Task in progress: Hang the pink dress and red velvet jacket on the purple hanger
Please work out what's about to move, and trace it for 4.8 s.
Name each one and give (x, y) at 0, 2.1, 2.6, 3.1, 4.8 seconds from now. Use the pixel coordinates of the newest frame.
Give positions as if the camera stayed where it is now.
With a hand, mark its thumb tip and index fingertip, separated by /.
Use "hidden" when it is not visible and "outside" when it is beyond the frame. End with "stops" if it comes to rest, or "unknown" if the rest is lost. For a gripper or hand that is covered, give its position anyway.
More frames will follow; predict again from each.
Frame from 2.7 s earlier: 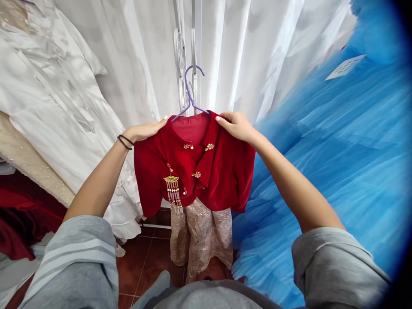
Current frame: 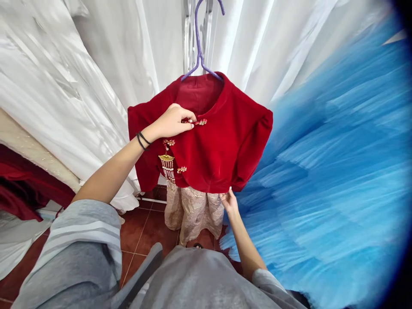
pink brocade dress: (193, 213) (193, 213) (193, 213) (193, 213) (201, 186)
left hand: (193, 125)/(194, 127) (196, 126)/(191, 130) (195, 129)/(191, 132) (165, 128)/(160, 117) (169, 174)/(171, 179)
right hand: (228, 185)/(229, 187) (233, 177)/(228, 179) (227, 177)/(227, 178) (233, 175)/(238, 169) unknown

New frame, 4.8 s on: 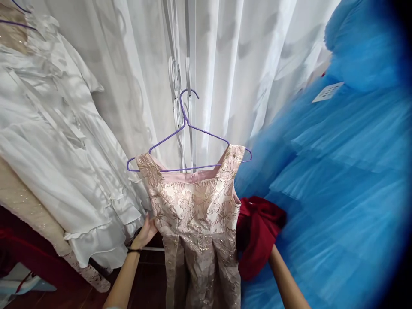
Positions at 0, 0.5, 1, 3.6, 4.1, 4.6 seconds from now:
pink brocade dress: (198, 227) (196, 223) (194, 225) hidden (188, 285) (180, 252)
left hand: (164, 215)/(166, 220) (171, 220)/(168, 218) (137, 187)/(128, 176) unknown

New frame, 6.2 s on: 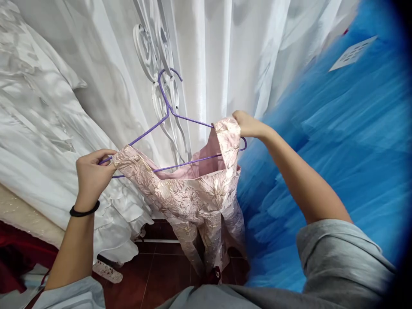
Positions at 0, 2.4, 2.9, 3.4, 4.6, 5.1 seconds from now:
red velvet jacket: hidden hidden (189, 284) (198, 261) (228, 219) (215, 226)
pink brocade dress: (196, 206) (187, 215) stops
right hand: (223, 133)/(232, 134) outside (195, 285)/(184, 263) (195, 216)/(193, 221) unknown

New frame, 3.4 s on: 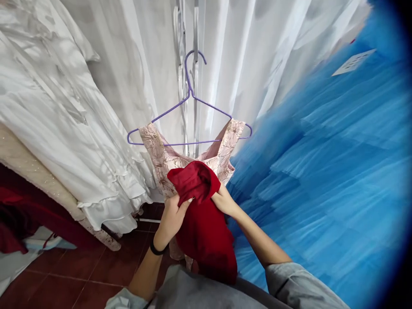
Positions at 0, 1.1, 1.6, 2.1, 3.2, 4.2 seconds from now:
red velvet jacket: (203, 219) (232, 187) (221, 191) (141, 217) (76, 221) (166, 160)
left hand: (189, 197)/(187, 201) (174, 182)/(171, 178) (161, 178)/(165, 179) (67, 189)/(75, 187) (10, 174)/(16, 173) (181, 117)/(173, 118)

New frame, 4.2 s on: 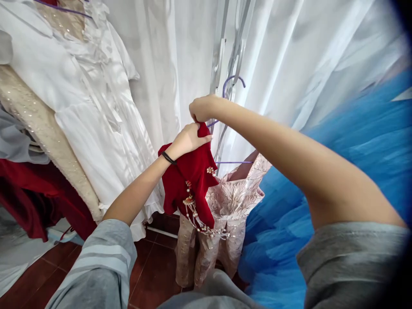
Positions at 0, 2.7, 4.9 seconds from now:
red velvet jacket: (190, 176) (204, 165) (226, 177)
purple hanger: (225, 93) (226, 117) (227, 114)
left hand: (212, 136)/(203, 135) (257, 157)/(250, 141) (246, 152)/(242, 153)

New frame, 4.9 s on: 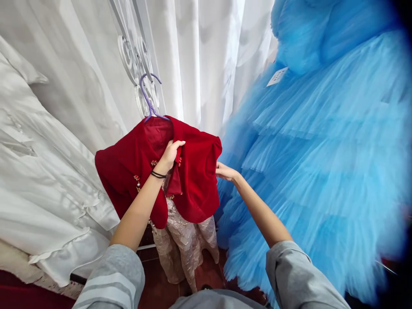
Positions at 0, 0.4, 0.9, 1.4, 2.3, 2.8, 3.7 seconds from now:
red velvet jacket: (171, 170) (176, 163) (169, 170) (170, 168) (168, 178) (166, 175) (169, 170)
left hand: (185, 142)/(183, 144) (179, 140)/(175, 141) (182, 140)/(182, 143) (151, 141)/(154, 143) (137, 153)/(119, 142) (144, 142)/(149, 153) (153, 164)/(156, 165)
right hand: (208, 173)/(204, 170) (248, 141)/(245, 139) (217, 192)/(214, 173) (229, 175)/(227, 170) (164, 141)/(170, 120) (186, 167)/(186, 158) (178, 173)/(187, 159)

